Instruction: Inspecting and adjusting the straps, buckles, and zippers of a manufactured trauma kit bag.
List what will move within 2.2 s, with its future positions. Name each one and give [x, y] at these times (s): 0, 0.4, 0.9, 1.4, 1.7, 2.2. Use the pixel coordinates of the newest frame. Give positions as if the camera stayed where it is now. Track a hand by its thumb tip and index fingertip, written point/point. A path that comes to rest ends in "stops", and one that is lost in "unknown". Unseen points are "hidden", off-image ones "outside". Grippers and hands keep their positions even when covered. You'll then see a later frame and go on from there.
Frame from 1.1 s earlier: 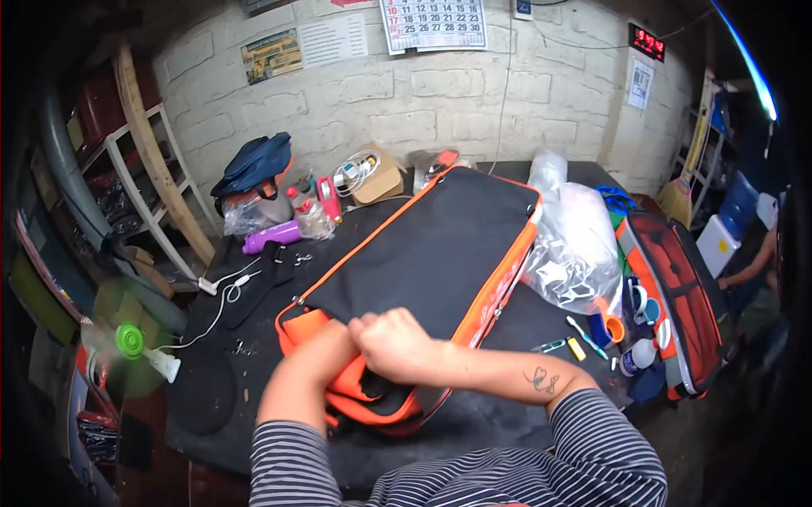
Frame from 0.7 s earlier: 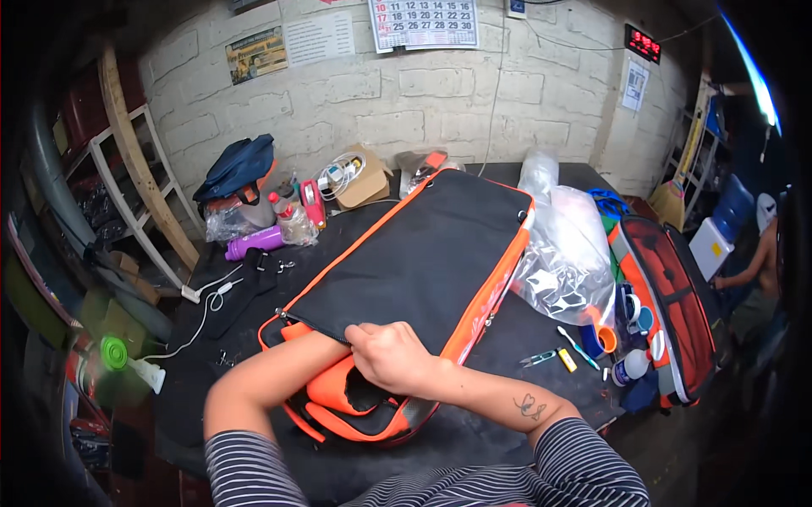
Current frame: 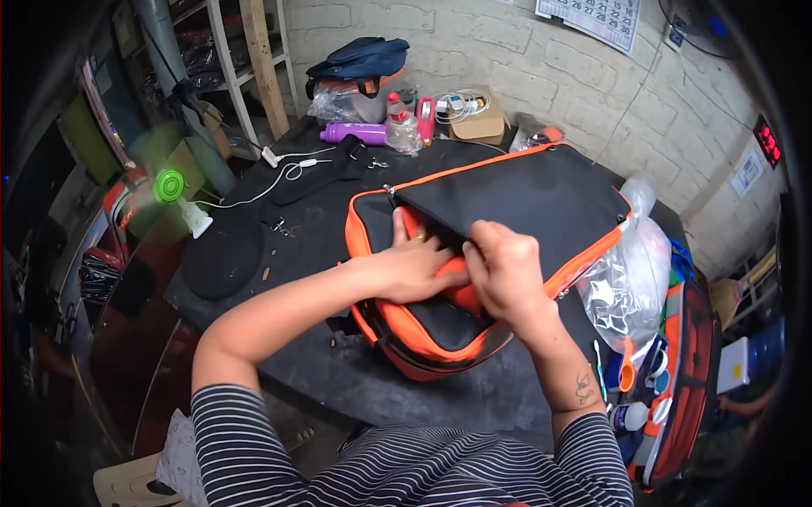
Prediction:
black and orange trauma kit bag: [488, 234] [482, 251] [482, 253] [477, 271] [472, 262] [481, 262]
left hand: [457, 284]/[460, 243] [472, 305]/[488, 280] [413, 259]/[431, 251] [382, 269]/[385, 251] [348, 227]/[350, 226] [352, 223]/[357, 222]
right hand: [468, 250]/[475, 252] [469, 253]/[469, 210] [557, 184]/[570, 173] [558, 193]/[565, 185] [376, 224]/[364, 216] [415, 279]/[419, 274]

